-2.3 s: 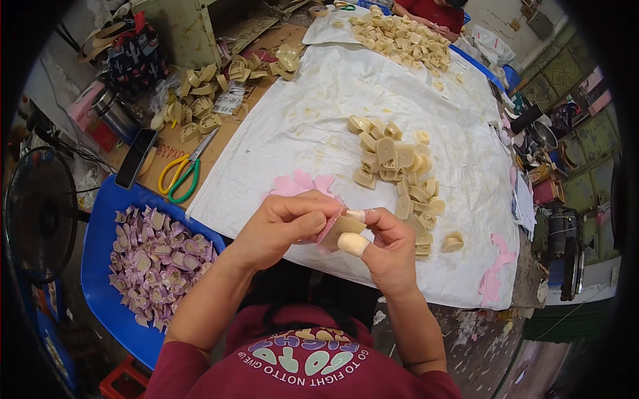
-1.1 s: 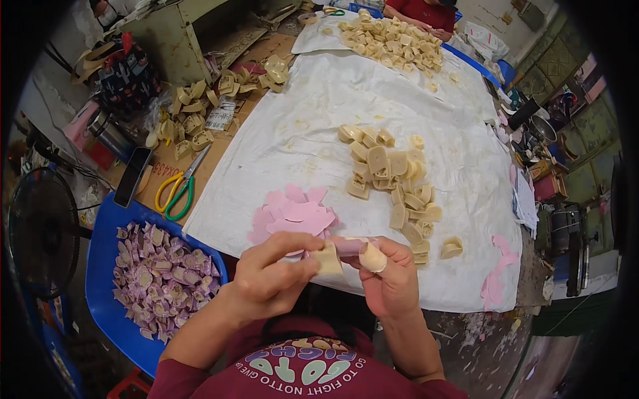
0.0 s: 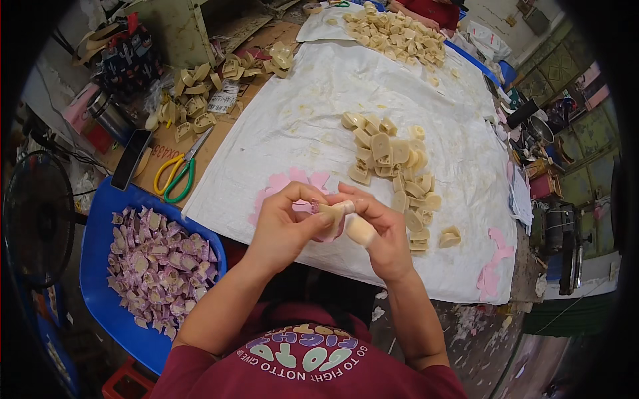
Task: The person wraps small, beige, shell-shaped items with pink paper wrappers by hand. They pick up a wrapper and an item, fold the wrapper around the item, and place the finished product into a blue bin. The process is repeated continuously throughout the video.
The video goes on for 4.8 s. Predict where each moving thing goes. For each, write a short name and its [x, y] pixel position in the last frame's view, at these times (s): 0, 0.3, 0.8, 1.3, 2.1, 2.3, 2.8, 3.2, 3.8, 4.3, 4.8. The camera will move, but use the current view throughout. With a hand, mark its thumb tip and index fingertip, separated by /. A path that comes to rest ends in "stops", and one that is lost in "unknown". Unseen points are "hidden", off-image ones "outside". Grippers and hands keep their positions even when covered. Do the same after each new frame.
beige shell-shaped piece: [329, 220] [323, 220] [327, 209] [313, 228] [339, 223] [337, 230] [330, 231] [324, 237] [335, 224] [337, 213] [330, 206]
pink paper wrapper: [318, 214] [320, 224] [324, 211] [316, 221] [333, 222] [336, 230] [329, 240] [324, 242] [334, 222] [336, 211] [330, 202]
left hand: [330, 215]/[325, 207] [325, 221]/[318, 216] [317, 207]/[316, 181] [297, 198]/[310, 174] [325, 233]/[314, 168] [333, 243]/[307, 162] [324, 244]/[344, 186] [316, 255]/[327, 219] [343, 238]/[337, 201] [348, 224]/[333, 192] [327, 217]/[326, 184]
right hand: [342, 229]/[336, 209] [335, 224]/[333, 214] [346, 214]/[350, 204] [324, 226]/[311, 193] [344, 243]/[331, 191] [354, 244]/[331, 194] [344, 215]/[331, 209] [336, 229]/[330, 221] [352, 210]/[342, 202] [357, 204]/[346, 185] [348, 223]/[333, 224]

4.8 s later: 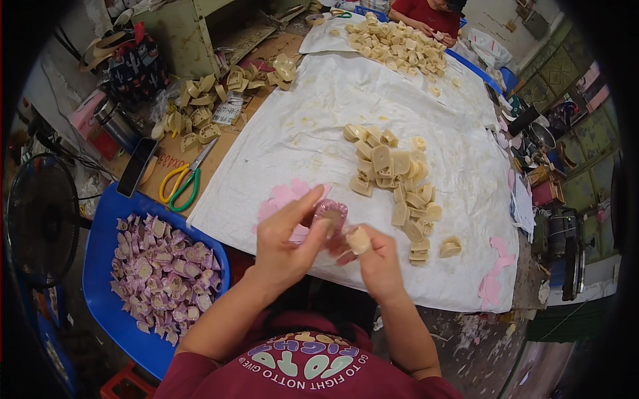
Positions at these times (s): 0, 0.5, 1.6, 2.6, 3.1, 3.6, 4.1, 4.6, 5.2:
beige shell-shaped piece: [329, 216] [293, 266] hidden hidden hidden hidden hidden hidden hidden
beige shell-shaped piece: hidden hidden hidden [391, 250] [347, 238] [331, 251] [338, 240] [339, 235] [333, 247]
pink paper wrapper: hidden [298, 206] [320, 217] [378, 209] [334, 215] [307, 221] [314, 223] [336, 228] [320, 249]
left hand: [327, 227]/[326, 195] [279, 239]/[313, 237] [325, 240]/[320, 205] [371, 196]/[379, 195] [317, 201]/[334, 198] [304, 213]/[330, 203] [316, 221]/[339, 210] [325, 236]/[334, 227] [328, 241]/[338, 227]
right hand: [348, 233]/[333, 234] [299, 258]/[293, 270] [349, 232]/[348, 222] [393, 260]/[396, 242] [353, 249]/[361, 231] [339, 251]/[350, 241] [350, 245]/[356, 231] [355, 247]/[351, 233] [341, 255]/[347, 241]

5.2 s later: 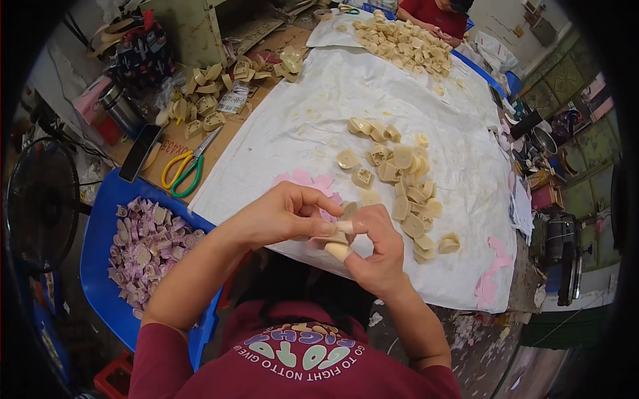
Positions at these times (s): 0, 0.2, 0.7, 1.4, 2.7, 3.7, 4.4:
beige shell-shaped piece: [334, 235] [345, 225] [337, 221] [337, 248] [341, 213] [334, 227] [333, 218]
pink paper wrapper: [321, 237] [329, 224] [322, 219] [358, 223] [351, 214] [328, 234] [319, 223]
left hand: [330, 230]/[340, 216] [322, 214]/[337, 208] [321, 214]/[322, 211] [324, 261]/[325, 255] [328, 226]/[334, 222] [334, 228]/[329, 221] [311, 196]/[336, 193]
right hand: [342, 244]/[348, 231] [338, 236]/[349, 221] [330, 234]/[344, 220] [379, 236]/[368, 199] [346, 231]/[345, 207] [344, 229]/[343, 217] [340, 238]/[341, 217]

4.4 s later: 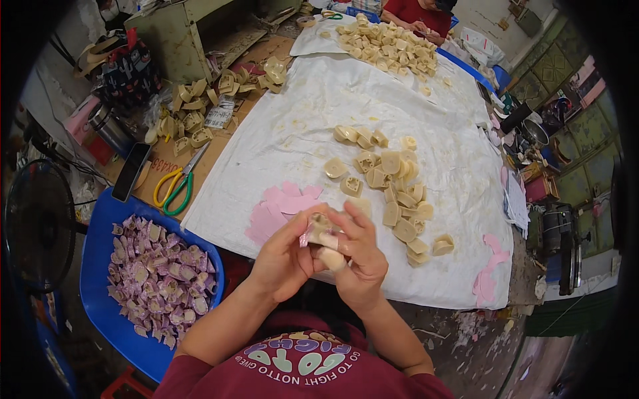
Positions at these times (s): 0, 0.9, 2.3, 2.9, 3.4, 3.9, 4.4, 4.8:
beige shell-shaped piece: [321, 230] [312, 234] [315, 258] [325, 245] [320, 236] [318, 238] [314, 254] [250, 277]
pink paper wrapper: [308, 235] [312, 225] [319, 256] [325, 241] [319, 232] [315, 234] [312, 243] hidden
left hand: [298, 210]/[324, 204] [307, 210]/[300, 178] [300, 267]/[312, 234] [328, 258]/[312, 232] [329, 248]/[307, 232] [322, 248]/[313, 223] [313, 231]/[321, 209] [246, 245]/[263, 243]
right hand: [328, 250]/[328, 229] [305, 243]/[311, 202] [334, 251]/[324, 240] [345, 239]/[334, 222] [337, 238]/[331, 214] [329, 246]/[322, 222] [322, 252]/[308, 261] [262, 269]/[257, 284]

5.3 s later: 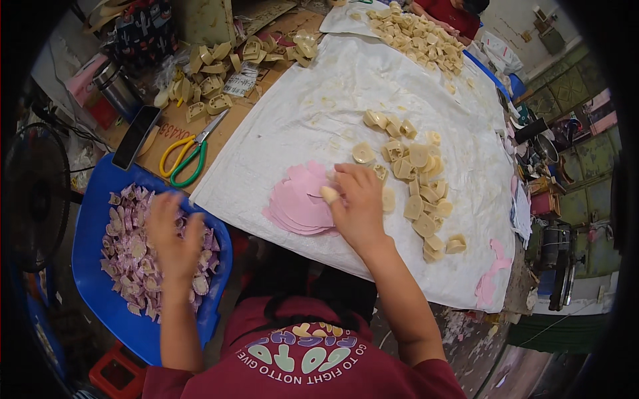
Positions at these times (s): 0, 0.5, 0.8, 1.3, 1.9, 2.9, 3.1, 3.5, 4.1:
beige shell-shaped piece: [387, 199] [387, 199] [386, 199] [384, 197] [324, 229] [389, 227] [405, 221] [366, 252] [363, 248]
pink paper wrapper: [318, 190] [324, 189] [366, 157] [342, 212] [352, 190] [364, 241] [376, 236] [403, 248] [404, 246]
left hand: [197, 218]/[180, 195] [317, 235]/[318, 218] [314, 239]/[316, 216] [308, 196]/[317, 189] [306, 173]/[331, 166] [333, 193]/[353, 190] [328, 192]/[352, 186] [333, 213]/[362, 193] [330, 217]/[362, 199]
right hand: [332, 191]/[334, 181] [318, 190]/[324, 180] [353, 181]/[359, 167] [385, 206]/[392, 185] [336, 243]/[339, 206] [388, 238]/[402, 209] [396, 237]/[413, 212] [368, 256]/[387, 242] [365, 254]/[384, 239]

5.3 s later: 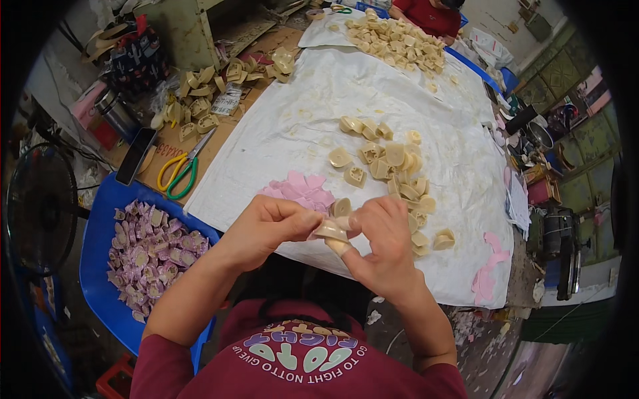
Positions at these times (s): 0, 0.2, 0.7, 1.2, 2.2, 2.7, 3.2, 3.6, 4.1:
beige shell-shaped piece: [330, 230] [333, 241] [339, 230] [327, 224] [296, 228] [329, 266] [329, 249] [338, 233] [336, 220]
pink paper wrapper: [319, 229] [316, 244] [322, 230] [307, 221] [318, 218] [346, 247] [341, 239] [349, 233] [343, 219]
left hand: [313, 219]/[322, 221] [324, 240]/[328, 232] [317, 220]/[333, 213] [313, 219]/[313, 215] [296, 244]/[292, 235] [320, 275]/[321, 276] [318, 258]/[322, 252] [322, 244]/[332, 238] [328, 229]/[331, 225]
right hand: [348, 243]/[353, 231] [349, 249]/[350, 237] [337, 235]/[349, 222] [318, 233]/[330, 220] [328, 255]/[357, 196] [358, 251]/[342, 237] [354, 246]/[336, 229] [340, 250]/[344, 219] [331, 238]/[338, 216]

